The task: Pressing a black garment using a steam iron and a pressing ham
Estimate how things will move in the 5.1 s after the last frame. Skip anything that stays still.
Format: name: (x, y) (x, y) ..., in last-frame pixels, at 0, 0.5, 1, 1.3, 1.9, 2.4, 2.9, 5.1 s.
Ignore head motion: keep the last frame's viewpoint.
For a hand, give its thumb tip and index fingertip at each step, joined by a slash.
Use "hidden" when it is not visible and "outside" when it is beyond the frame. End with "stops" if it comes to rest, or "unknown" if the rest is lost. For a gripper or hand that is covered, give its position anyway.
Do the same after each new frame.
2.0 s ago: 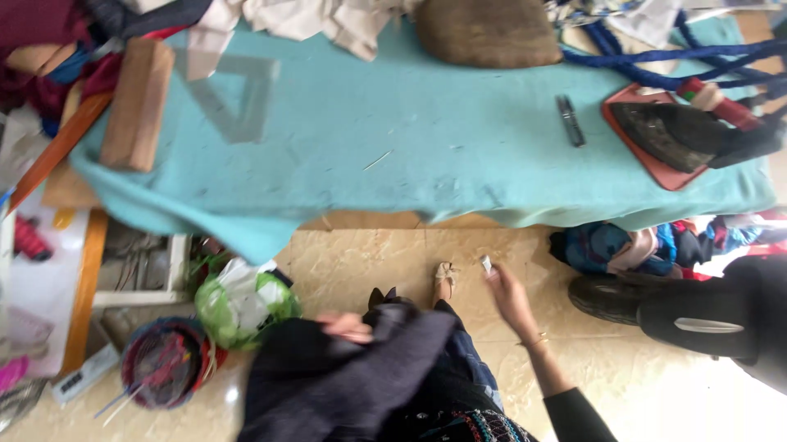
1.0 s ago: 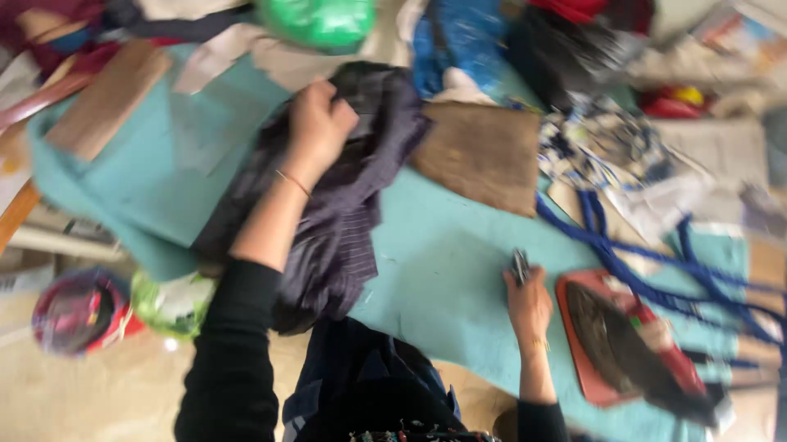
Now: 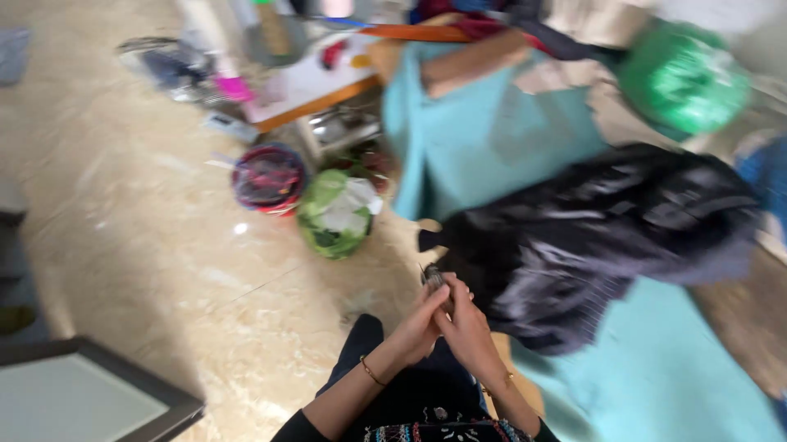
dark pinstriped jacket with black satin lining: (596, 239) (596, 239) (596, 239) (596, 239) (596, 239) (596, 239) (596, 239) (617, 247)
silver thread snips: (435, 281) (326, 255) (309, 100) hidden hidden hidden hidden hidden
dark metal snips: (430, 279) (338, 270) (307, 106) hidden hidden hidden hidden hidden
left hand: (447, 290)/(456, 279) (324, 237)/(342, 225) (261, 250)/(276, 241) (254, 276)/(264, 267) (337, 246)/(349, 249) (452, 319)/(456, 322) (501, 282)/(481, 257) (749, 336)/(749, 331)
right hand: (437, 306)/(439, 279) (343, 261)/(340, 267) (313, 105)/(317, 117) (305, 89)/(308, 87) (458, 261)/(466, 259) outside outside outside/(709, 415)

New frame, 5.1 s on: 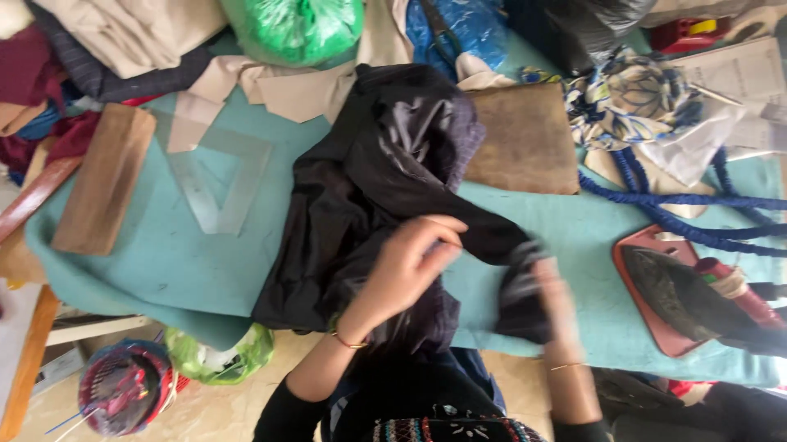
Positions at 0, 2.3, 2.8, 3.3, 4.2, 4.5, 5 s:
dark pinstriped jacket with black satin lining: (375, 203) (233, 136) (224, 167) (223, 179) (297, 191) (279, 224) (257, 244)
right hand: (542, 289)/(528, 266) (372, 158)/(366, 152) (366, 182)/(358, 182) (647, 196)/(656, 219) (590, 298)/(607, 311) (647, 265)/(664, 269) (619, 304)/(621, 295)

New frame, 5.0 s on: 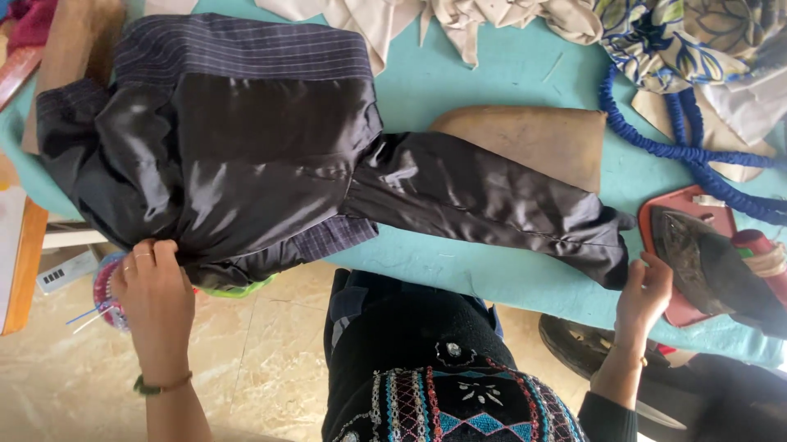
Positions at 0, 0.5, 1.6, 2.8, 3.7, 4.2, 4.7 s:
dark pinstriped jacket with black satin lining: (252, 160) (246, 151) (239, 140) (276, 120) (289, 122) (245, 199) (285, 93)
left hand: (167, 263)/(173, 252) (307, 227)/(309, 226) (412, 143)/(389, 168) (307, 22)/(306, 42) (212, 131)/(215, 115) unknown
right hand: (641, 266)/(645, 256) (619, 258)/(631, 246) (538, 239)/(592, 215) (659, 83)/(670, 109) (708, 168)/(698, 174) (608, 224)/(602, 232) (634, 254)/(633, 268)

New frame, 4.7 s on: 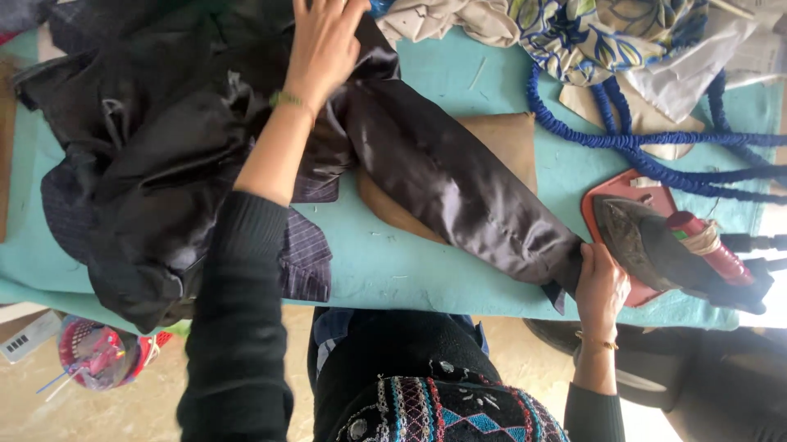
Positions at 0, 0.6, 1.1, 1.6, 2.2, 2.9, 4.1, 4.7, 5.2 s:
dark pinstriped jacket with black satin lining: (215, 135) (234, 130) (237, 126) (220, 145) (218, 145) (246, 135) (241, 127) (236, 127) (254, 131)
brown pressing ham: (453, 176) (453, 176) (458, 170) (434, 188) (432, 198) stops
right hand: (584, 246)/(586, 258) (505, 173)/(517, 173) (551, 178)/(543, 171) (500, 229)/(511, 206) (619, 227)/(614, 204) (553, 224)/(551, 220) (502, 145)/(501, 134) (419, 98)/(439, 114) (544, 186)/(549, 162)

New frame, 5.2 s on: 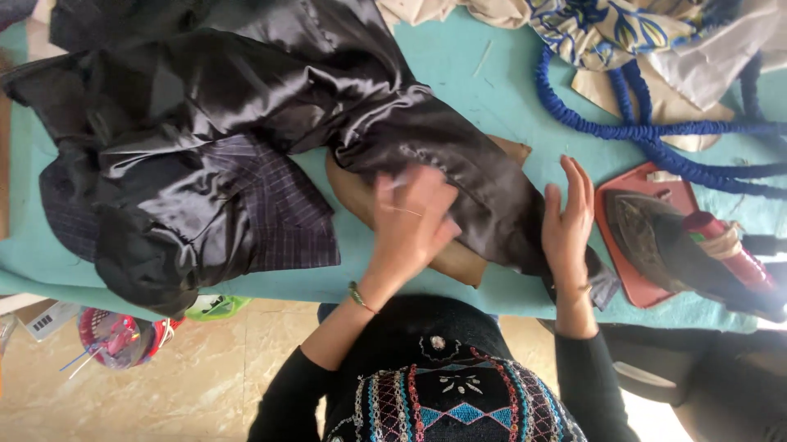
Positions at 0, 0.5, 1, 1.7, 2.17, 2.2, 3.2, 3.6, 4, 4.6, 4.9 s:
dark pinstriped jacket with black satin lining: (240, 129) (244, 120) (230, 104) (239, 103) (226, 105) (227, 105) (233, 120) (229, 117) (226, 116) (221, 116) (237, 104)
left hand: (451, 223)/(444, 200) (475, 288)/(477, 259) (413, 182)/(395, 129) (480, 227)/(490, 184) (405, 187)/(387, 125) (404, 189)/(385, 126) (449, 247)/(435, 214) (424, 182)/(392, 130) (385, 190)/(328, 148) (400, 162)/(396, 115) (398, 163)/(397, 120)
right hand: (549, 187)/(556, 161) (543, 232)/(550, 206) (520, 201)/(525, 167) (496, 269)/(526, 237) (481, 275)/(509, 239) (483, 278)/(513, 242) (421, 134)/(404, 116) (434, 132)/(422, 108) (509, 170)/(517, 133) (491, 255)/(501, 213) (548, 291)/(575, 259)

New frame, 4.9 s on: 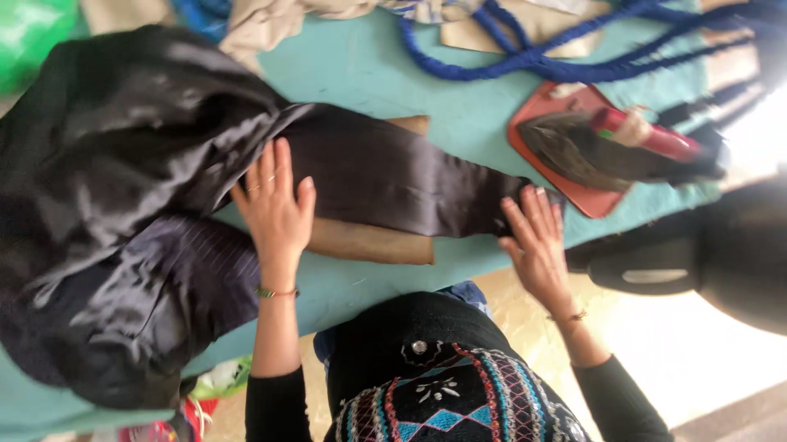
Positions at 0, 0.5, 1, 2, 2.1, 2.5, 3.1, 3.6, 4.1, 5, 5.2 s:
dark pinstriped jacket with black satin lining: (148, 190) (148, 211) stops
steam iron with red handle: (615, 150) (622, 147) (615, 148) (613, 152) (613, 152) (613, 152) (613, 152) (611, 146) (609, 152) (374, 161) (453, 203)
left hand: (307, 183)/(283, 144) (386, 218)/(369, 185) (376, 222)/(364, 194) (330, 283)/(334, 274) (330, 284)/(336, 275) (340, 249)/(302, 212) (383, 224)/(350, 183) (388, 163)/(375, 120) (388, 234)/(366, 200) (302, 204)/(299, 189) (288, 183)/(272, 150)
right hand: (499, 239)/(505, 201) (586, 137)/(613, 111) (597, 131)/(620, 115) (562, 147)/(581, 116) (557, 147)/(581, 115) (556, 148)/(583, 112) (547, 151)/(577, 117) (598, 144)/(608, 106) (594, 137)/(605, 109) (324, 172)/(343, 133) (414, 216)/(432, 178)

